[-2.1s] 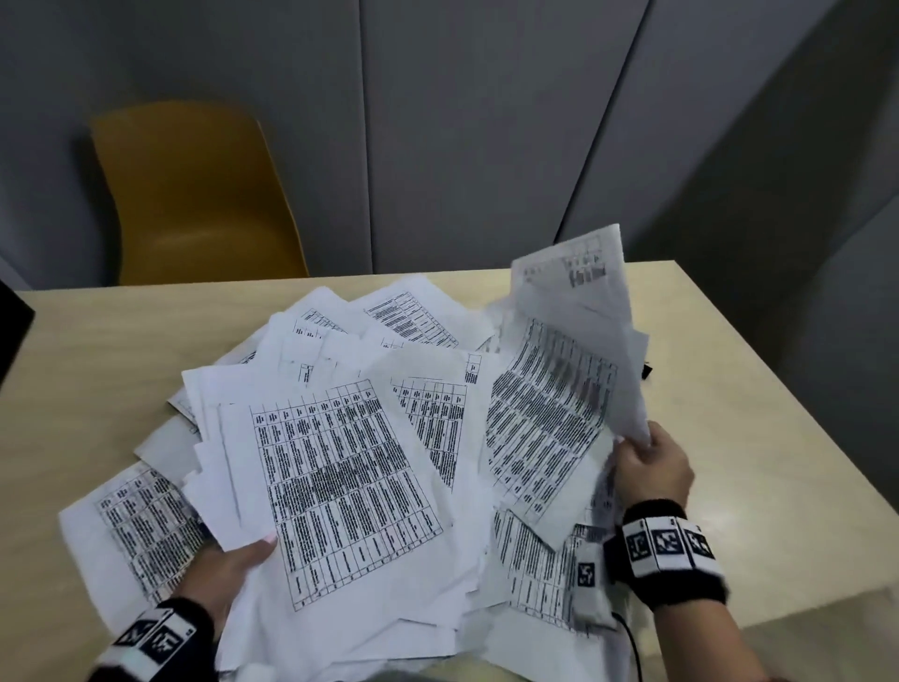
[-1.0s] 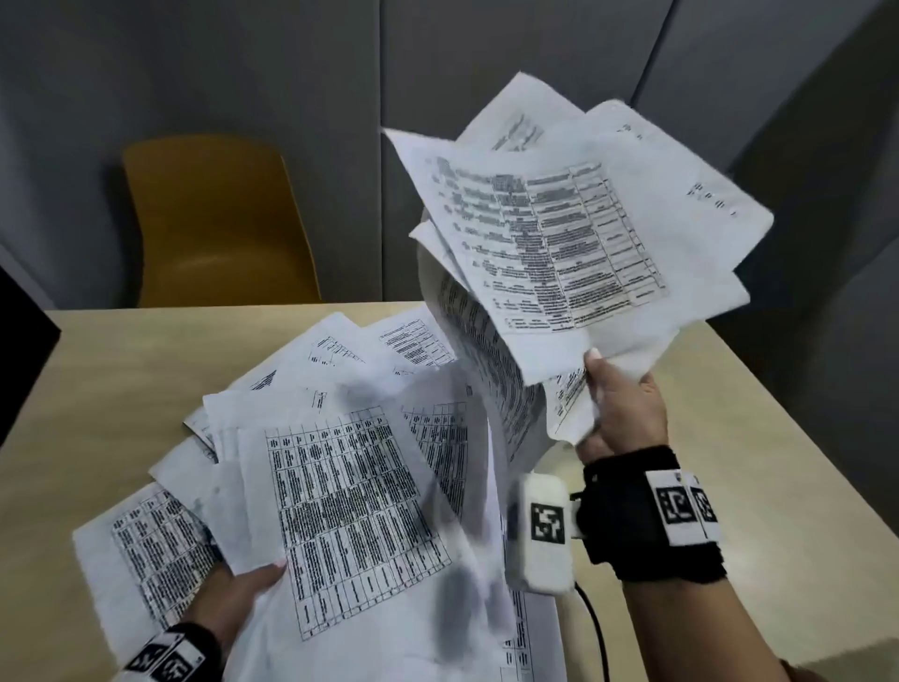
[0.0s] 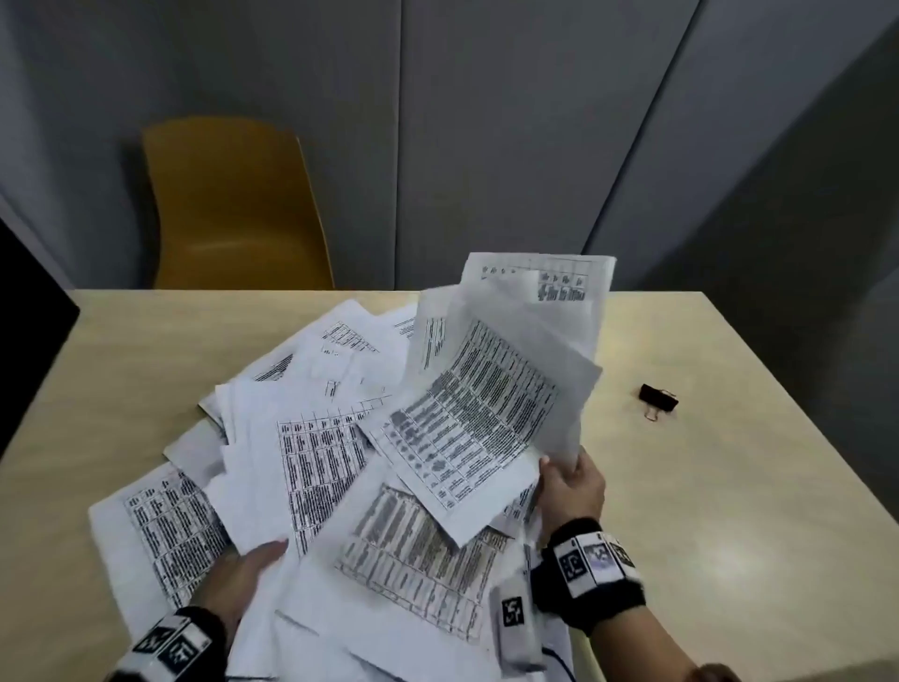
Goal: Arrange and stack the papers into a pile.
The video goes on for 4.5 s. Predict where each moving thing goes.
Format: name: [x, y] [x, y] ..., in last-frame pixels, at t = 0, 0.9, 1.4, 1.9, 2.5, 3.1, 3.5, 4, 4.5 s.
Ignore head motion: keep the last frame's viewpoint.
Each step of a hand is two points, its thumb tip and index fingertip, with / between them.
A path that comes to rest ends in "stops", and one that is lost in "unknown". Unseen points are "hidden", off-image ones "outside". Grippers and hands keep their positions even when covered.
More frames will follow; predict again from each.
stack of printed white papers: [407, 471] [386, 496] [380, 477] [405, 493] [442, 484] [451, 472] [461, 474] [449, 483] [439, 487]
left hand: [286, 540]/[290, 539] [302, 511]/[304, 529] [295, 528]/[298, 527] [331, 541]/[335, 538] [272, 533]/[214, 501] [311, 565]/[304, 534] [268, 486]/[215, 460] [233, 544]/[206, 508] [231, 552]/[225, 556]
right hand: [541, 460]/[547, 437] [489, 505]/[494, 483] [480, 493]/[508, 453] [482, 524]/[492, 501] [531, 516]/[534, 524] [525, 519]/[534, 540] [524, 517]/[530, 529] [532, 518]/[533, 521] [525, 519]/[532, 514]

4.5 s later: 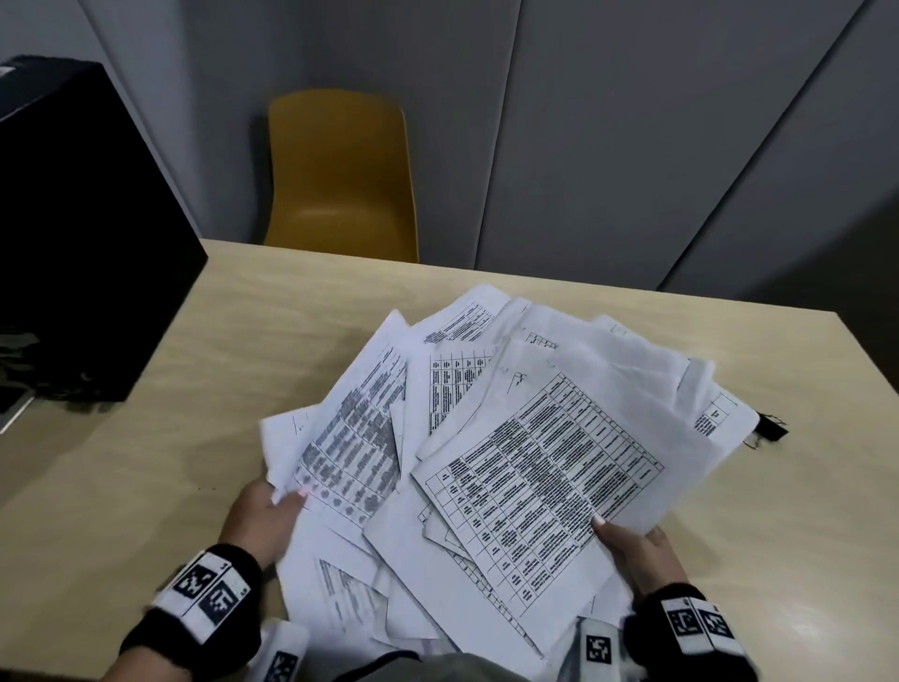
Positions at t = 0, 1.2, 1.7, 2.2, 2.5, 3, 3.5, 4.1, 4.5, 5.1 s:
stack of printed white papers: [506, 471] [509, 458] [524, 452] [553, 439] [543, 456] [507, 469] [494, 471] [454, 463] [417, 432] [397, 431]
left hand: [309, 491]/[304, 492] [379, 451]/[374, 440] [389, 385]/[384, 372] [413, 418]/[387, 378] [403, 422]/[376, 400] [413, 444]/[418, 462] [364, 422]/[360, 437] [364, 494]/[370, 470] [340, 485]/[353, 483] [325, 488]/[339, 494]
right hand: [591, 522]/[599, 518] [583, 515]/[596, 516] [586, 524]/[604, 529] [604, 533]/[587, 531] [598, 534]/[588, 530] [570, 530]/[580, 515] [560, 530]/[574, 513] [562, 498]/[566, 483] [561, 493]/[611, 454] [546, 460]/[580, 450]

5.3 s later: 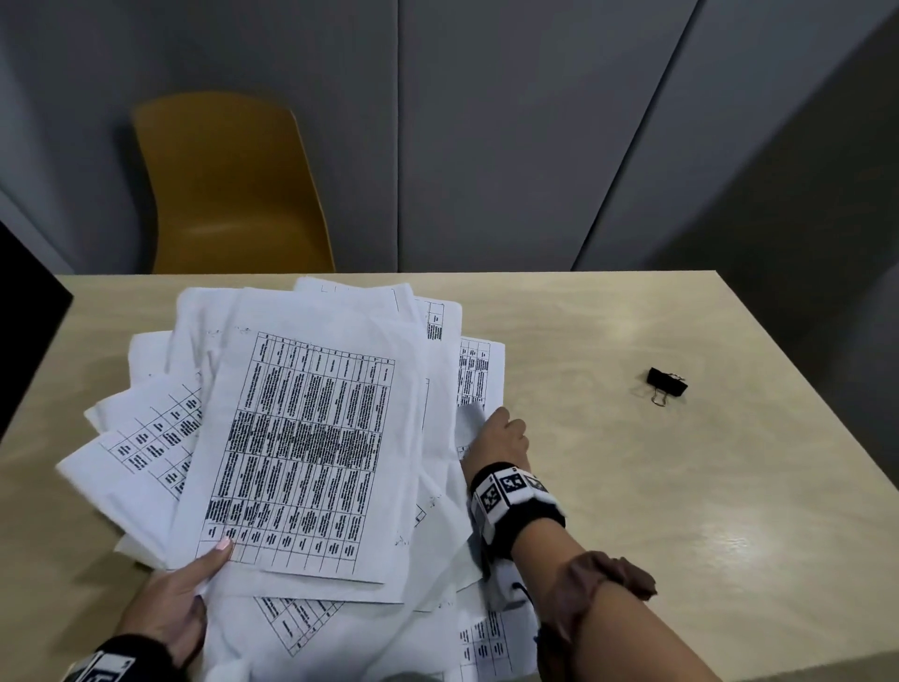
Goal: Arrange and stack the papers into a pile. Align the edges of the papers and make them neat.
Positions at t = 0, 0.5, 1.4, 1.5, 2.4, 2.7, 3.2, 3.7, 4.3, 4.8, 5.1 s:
stack of printed white papers: [306, 461] [311, 464] [361, 488] [364, 491] [396, 504] [397, 492] [406, 497] [451, 513] [468, 511] [464, 284] [448, 335]
left hand: [238, 541]/[257, 551] [236, 541]/[255, 551] [282, 525]/[276, 514] [287, 519]/[276, 524] [285, 457]/[295, 462] [307, 470]/[304, 456] [327, 522]/[325, 492] [388, 539]/[382, 509] [397, 536]/[383, 503] [368, 440]/[342, 363] [356, 419]/[337, 390]
right hand: [479, 453]/[498, 422] [475, 446]/[481, 451] [620, 293]/[620, 310] [632, 275]/[635, 288] [474, 465]/[500, 458] [481, 479]/[520, 438] [475, 480]/[485, 461] [515, 513]/[523, 488] [525, 509]/[540, 484] [569, 400]/[553, 358] [523, 415]/[528, 387]

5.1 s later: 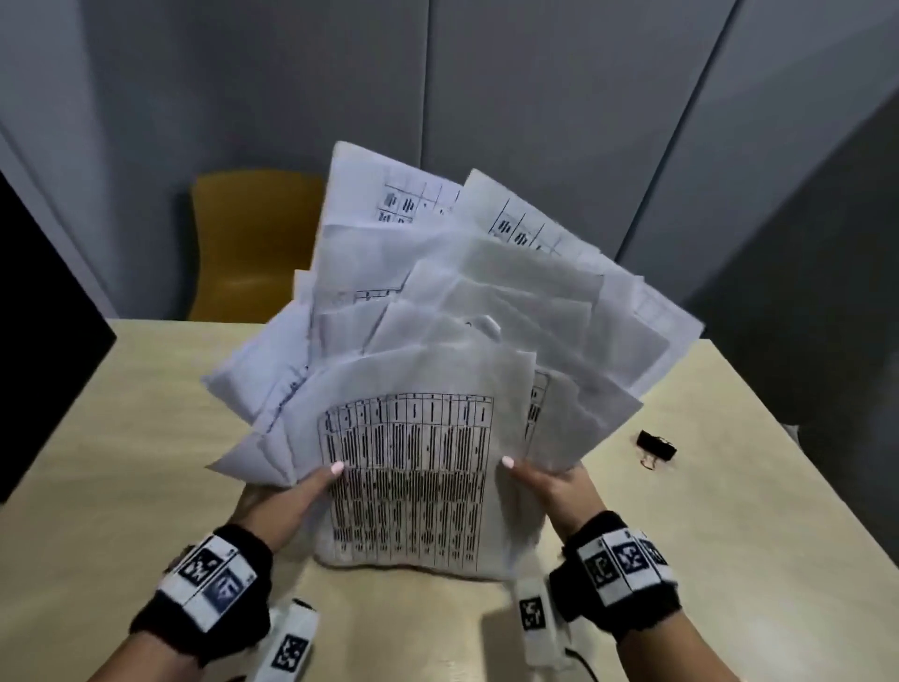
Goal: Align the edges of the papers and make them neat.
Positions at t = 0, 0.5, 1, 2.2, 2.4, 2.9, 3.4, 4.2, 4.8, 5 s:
stack of printed white papers: [435, 387] [438, 393] [432, 383] [443, 405] [430, 387] [427, 407] [421, 410] [425, 419] [442, 419] [476, 412]
left hand: [346, 459]/[332, 431] [346, 450]/[330, 417] [348, 451]/[338, 417] [351, 452]/[331, 415] [344, 437]/[328, 415] [317, 471]/[318, 413] [343, 444]/[325, 408] [353, 449]/[335, 366] [349, 428]/[341, 367] [309, 448]/[315, 407]
right hand: [502, 466]/[509, 440] [501, 450]/[517, 417] [499, 453]/[511, 423] [511, 456]/[529, 421] [484, 458]/[501, 419] [504, 455]/[524, 405] [486, 462]/[492, 450] [487, 467]/[503, 422] [507, 449]/[511, 438] [527, 449]/[536, 434]

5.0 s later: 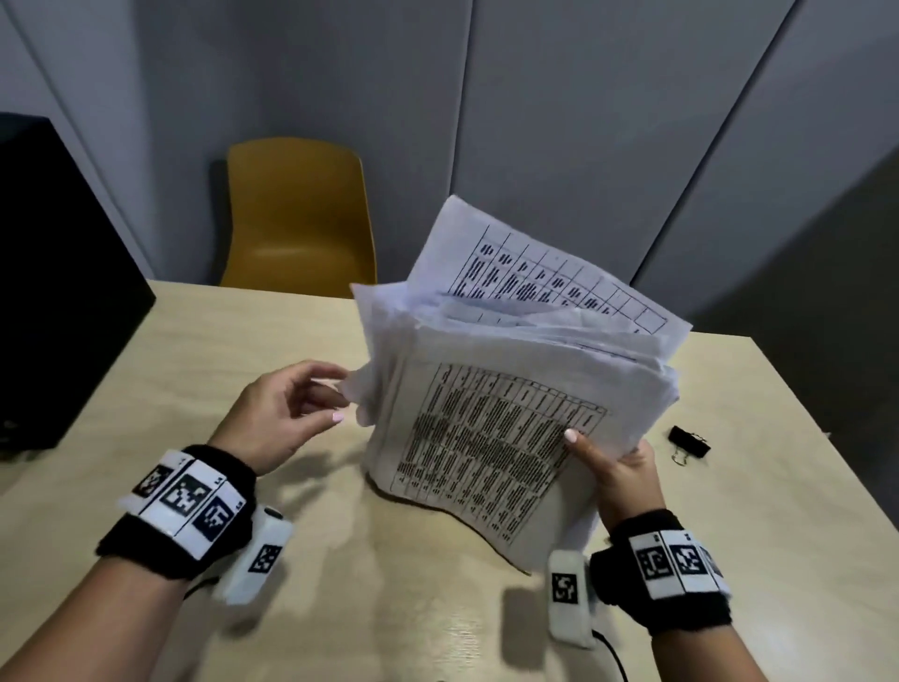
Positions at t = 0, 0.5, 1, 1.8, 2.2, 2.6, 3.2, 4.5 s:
stack of printed white papers: [513, 394] [506, 398] [509, 407] [507, 428] [512, 434] [506, 430] [512, 438] [515, 441]
left hand: [346, 418]/[356, 378] [359, 383]/[368, 377] [357, 379]/[375, 374] [387, 403]/[410, 384] [327, 356]/[347, 350] [353, 364]/[372, 350] [312, 317]/[320, 307] [422, 312]/[435, 192]
right hand: [563, 435]/[574, 420] [565, 441]/[572, 425] [572, 453]/[571, 436] [571, 458]/[569, 446] [577, 463]/[572, 456] [576, 462]/[570, 439] [585, 472]/[577, 447] [565, 452]/[584, 442]

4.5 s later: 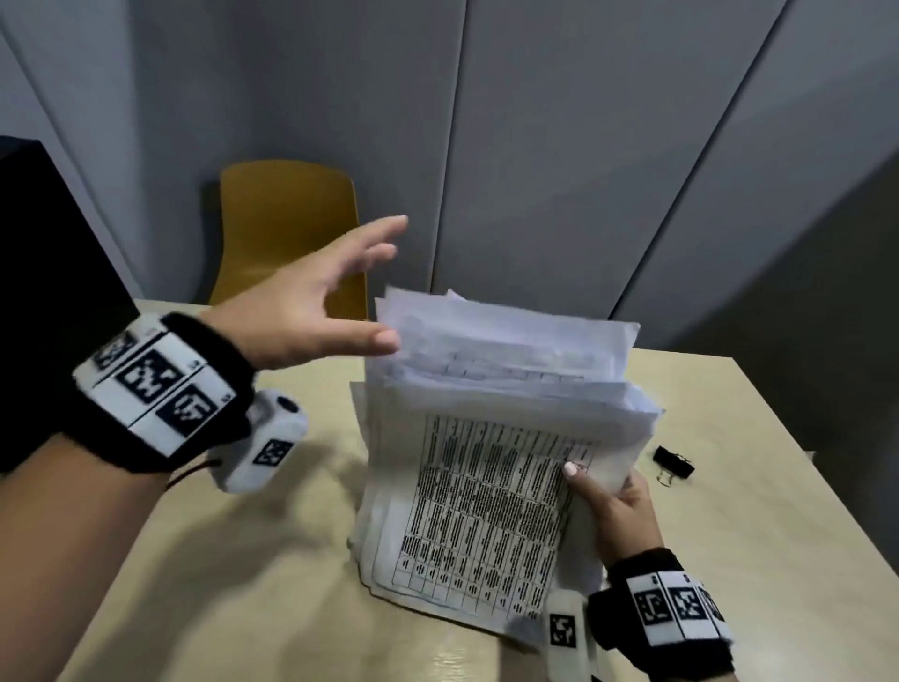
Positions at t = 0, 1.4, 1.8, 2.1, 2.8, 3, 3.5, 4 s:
stack of printed white papers: [499, 464] [448, 443] [444, 442] [442, 443] [443, 447] [440, 457] [432, 465] [441, 477]
left hand: [400, 341]/[417, 222] [387, 429]/[356, 379] [401, 469]/[336, 346] [388, 430]/[359, 383] [353, 415]/[306, 336] [340, 418]/[331, 357] [354, 427]/[298, 333] [378, 418]/[391, 411]
right hand: [548, 475]/[567, 465] [514, 459]/[519, 441] [517, 484]/[542, 393] [510, 457]/[524, 428] [512, 437]/[609, 351] [529, 435]/[558, 380] [517, 435]/[560, 358] [528, 456]/[571, 394]

